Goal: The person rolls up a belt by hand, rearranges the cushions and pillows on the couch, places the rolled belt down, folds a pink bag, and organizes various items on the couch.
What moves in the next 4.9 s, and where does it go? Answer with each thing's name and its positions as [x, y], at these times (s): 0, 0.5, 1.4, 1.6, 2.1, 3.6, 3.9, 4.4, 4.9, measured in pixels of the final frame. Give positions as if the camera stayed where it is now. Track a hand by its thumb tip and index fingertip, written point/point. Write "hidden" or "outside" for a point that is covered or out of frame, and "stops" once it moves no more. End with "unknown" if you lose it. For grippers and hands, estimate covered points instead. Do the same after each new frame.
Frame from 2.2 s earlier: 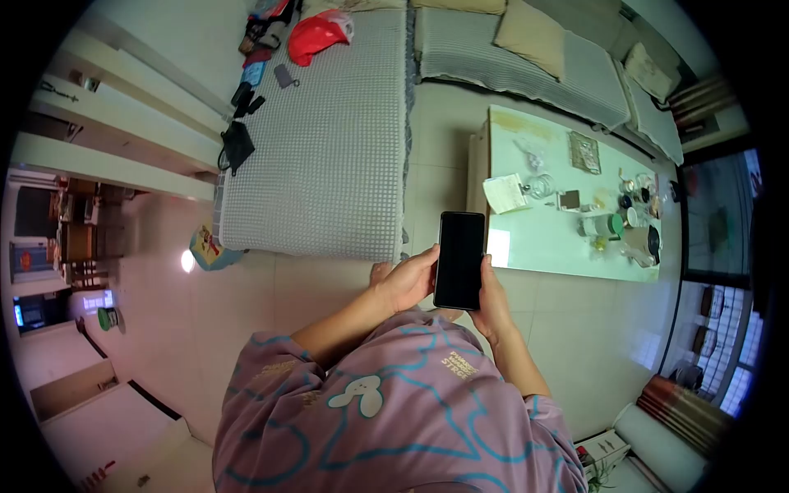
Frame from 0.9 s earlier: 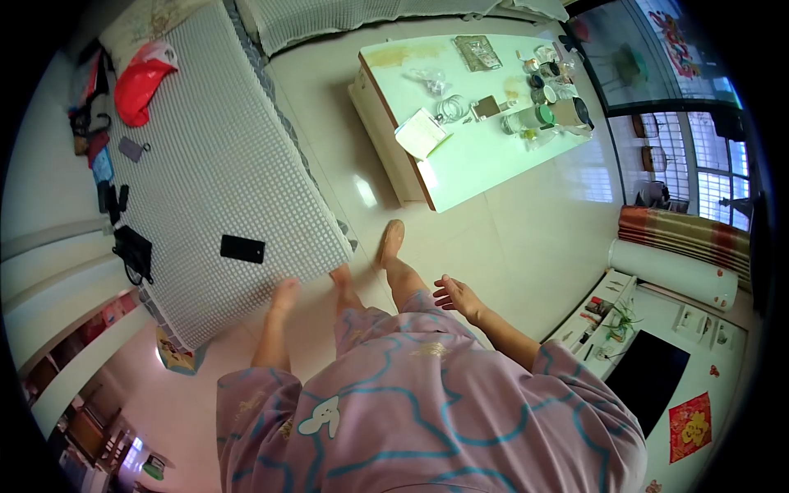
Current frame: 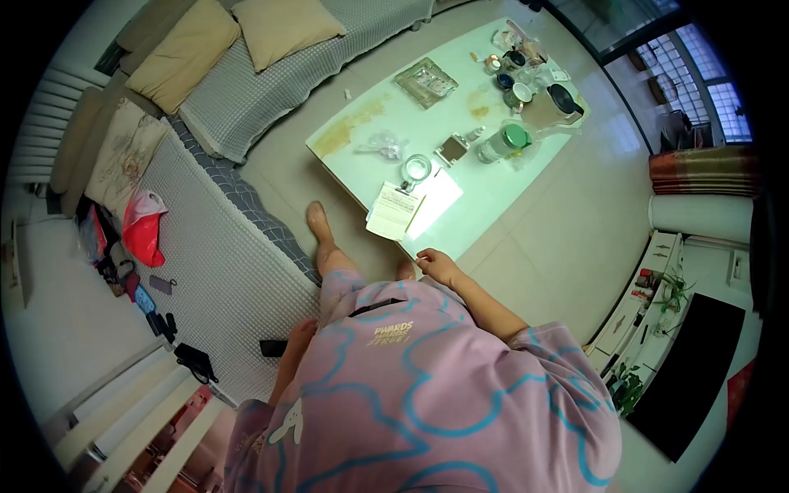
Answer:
small white scrap: [346, 94] [346, 94] [346, 94] [346, 94] [346, 94] [346, 94] [343, 88] [428, 58] hidden
left hand: [313, 323]/[317, 322] [205, 215]/[210, 217] [230, 189]/[234, 194] [234, 181]/[239, 185] [208, 109]/[212, 114] [291, 73]/[289, 71] [289, 74]/[290, 69] [248, 56]/[246, 67] [283, 16]/[282, 20]
right hand: [417, 261]/[418, 258] [368, 183]/[376, 183] [401, 140]/[408, 138] [395, 122]/[400, 119] [322, 122]/[328, 126] [343, 86]/[342, 88] [336, 86]/[342, 88] [417, 51]/[423, 52] [393, 50]/[402, 51]

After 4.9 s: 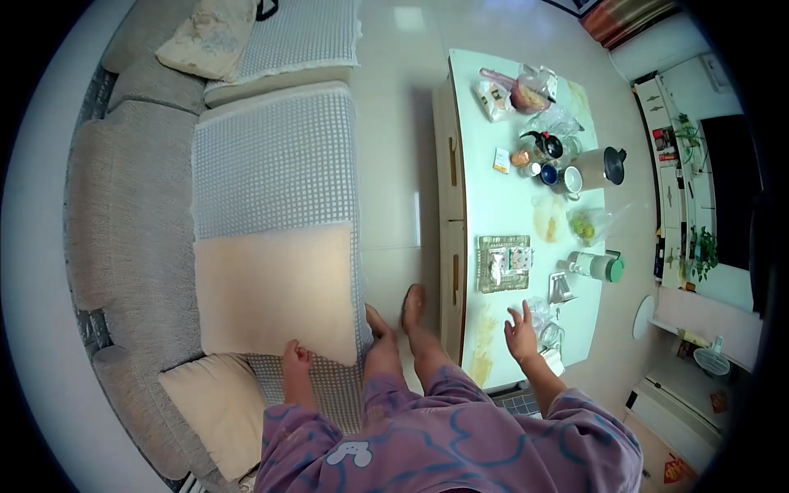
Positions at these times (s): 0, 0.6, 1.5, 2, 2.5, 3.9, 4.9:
black belt: [266, 9] [266, 9] [266, 9] [266, 9] [266, 10] outside outside
left hand: [289, 340]/[295, 346] [261, 374]/[261, 375] [301, 53]/[302, 60] [312, 13]/[312, 19] [279, 5]/[273, 9] unknown
right hand: [508, 325]/[510, 311] [489, 225]/[486, 215] outside unknown

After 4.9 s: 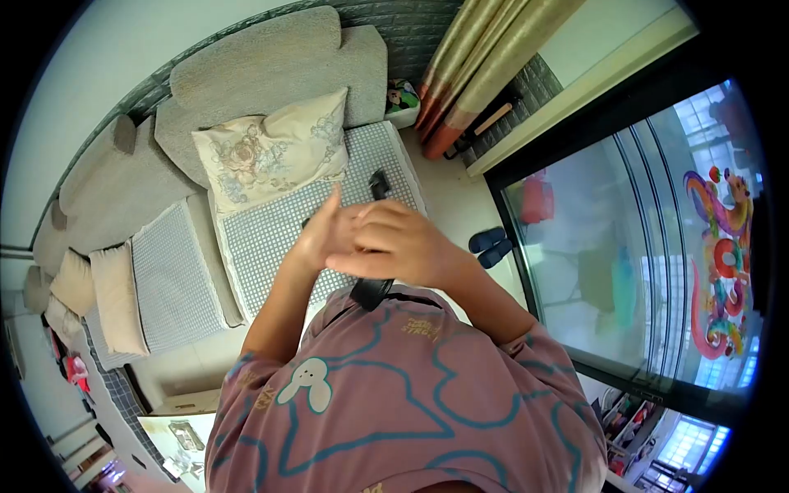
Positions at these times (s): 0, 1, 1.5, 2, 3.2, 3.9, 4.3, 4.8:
black belt: [371, 286] [520, 198] [536, 212] [503, 219] [420, 214] [430, 196] [477, 224] [498, 228]
left hand: [337, 186]/[379, 208] [581, 158]/[586, 159] [566, 196]/[557, 195] [529, 231]/[526, 198] [436, 251]/[428, 191] [381, 153]/[443, 157] [439, 213]/[455, 181] [506, 254]/[497, 185]
right hand: [366, 263]/[344, 260] [501, 226]/[526, 197] [540, 231]/[570, 204] [509, 238]/[508, 225] [446, 228]/[434, 240] [428, 224]/[463, 191] [482, 241]/[504, 205] [491, 258]/[523, 207]

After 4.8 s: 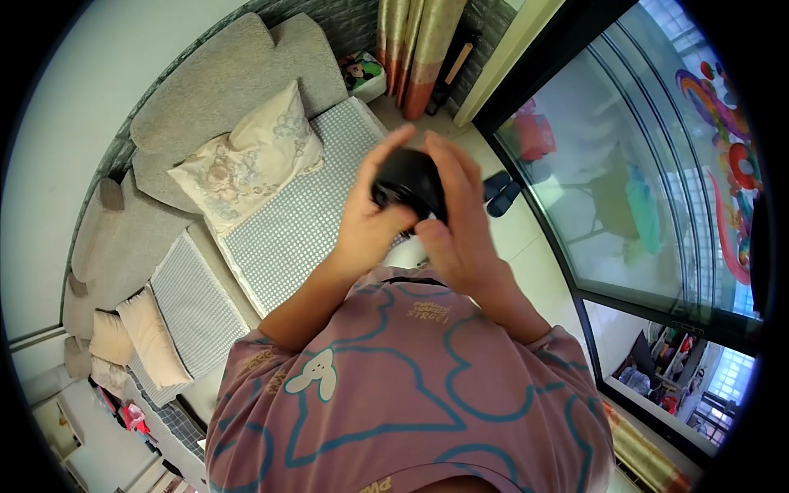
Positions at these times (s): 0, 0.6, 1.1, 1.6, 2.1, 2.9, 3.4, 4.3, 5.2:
black belt: [409, 185] [421, 177] [451, 241] [257, 294] [309, 271] [344, 209] stops
floral cream pillow: [249, 163] [249, 163] [249, 163] [249, 163] [249, 163] [249, 163] [265, 236] [319, 220] [319, 220]
left hand: [420, 214]/[403, 135] [418, 175]/[422, 147] [466, 263]/[463, 194] [205, 282]/[214, 245] [226, 251]/[244, 233] [219, 210]/[212, 219] [196, 224]/[207, 218] [224, 260]/[233, 267] [213, 245]/[217, 250]
right hand: [404, 224]/[425, 151] [469, 210]/[478, 160] [464, 252]/[452, 193] [381, 271]/[374, 259] [284, 211]/[284, 203] [268, 109]/[288, 104] [273, 176]/[273, 170] [381, 133]/[382, 141] [354, 123]/[359, 126]

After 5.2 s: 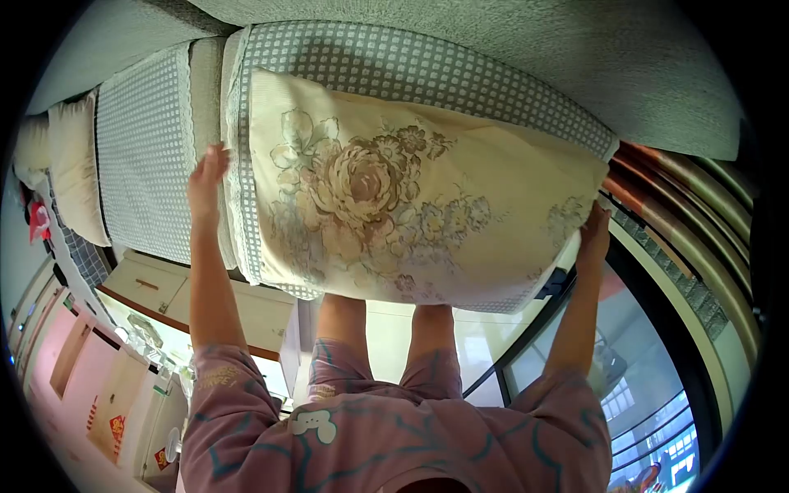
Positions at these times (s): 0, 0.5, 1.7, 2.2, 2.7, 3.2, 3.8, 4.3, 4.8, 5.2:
floral cream pillow: [413, 197] [432, 192] [433, 81] stops
plain beige cushion: [76, 170] [76, 170] [76, 170] [76, 170] [76, 170] [76, 170] [76, 170] [84, 167] [81, 199] [112, 182]
left hand: [215, 151]/[218, 146] [184, 137]/[186, 127] [263, 363]/[265, 353] [264, 414]/[267, 402] [186, 377]/[187, 369] [157, 350]/[156, 342] [81, 278]/[85, 274] [93, 296]/[98, 293] [86, 276]/[89, 277] [54, 173]/[56, 167]
right hand: [595, 212]/[587, 202] [667, 241]/[649, 226] [362, 306]/[364, 295] [434, 303]/[442, 297] [213, 331]/[220, 314] [151, 319]/[159, 310] [103, 279]/[110, 279] [69, 175]/[84, 172] [55, 226]/[63, 223] [153, 172]/[159, 175]

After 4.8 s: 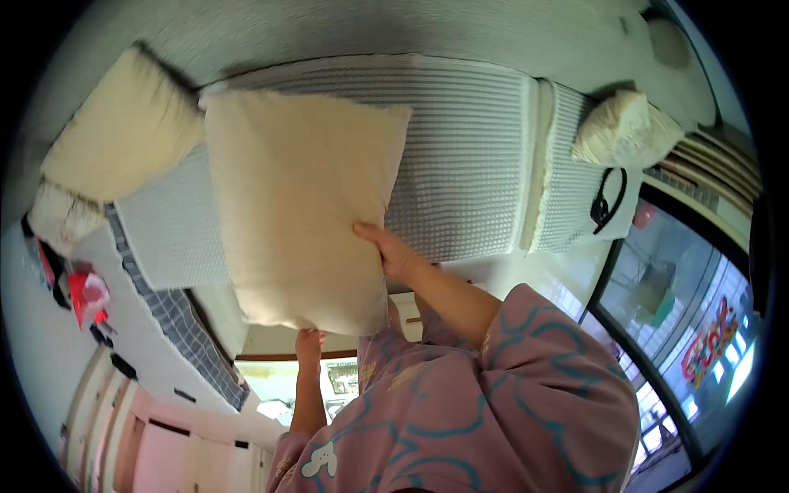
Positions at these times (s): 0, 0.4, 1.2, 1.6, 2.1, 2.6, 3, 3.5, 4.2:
plain beige cushion: [306, 210] [326, 193] [326, 193] [326, 193] [326, 193] [326, 193] [319, 191] [315, 115] [403, 31]
grey checked sofa seat cover: [425, 173] [425, 173] [429, 156] [431, 143] [439, 155] [422, 166] stops
left hand: [318, 327]/[318, 326] [344, 136]/[343, 128] [356, 71]/[338, 64] [362, 51]/[354, 45] [427, 87]/[425, 68] [413, 64]/[400, 48] [260, 251]/[259, 255] [372, 293]/[369, 287] [337, 316]/[336, 313]
right hand: [356, 227]/[340, 229] [493, 166]/[486, 170] [519, 85]/[514, 86] [528, 68]/[527, 68] [521, 164]/[534, 163] [525, 180]/[528, 184] [379, 225]/[379, 216] [476, 210]/[437, 160] [497, 184]/[500, 150]

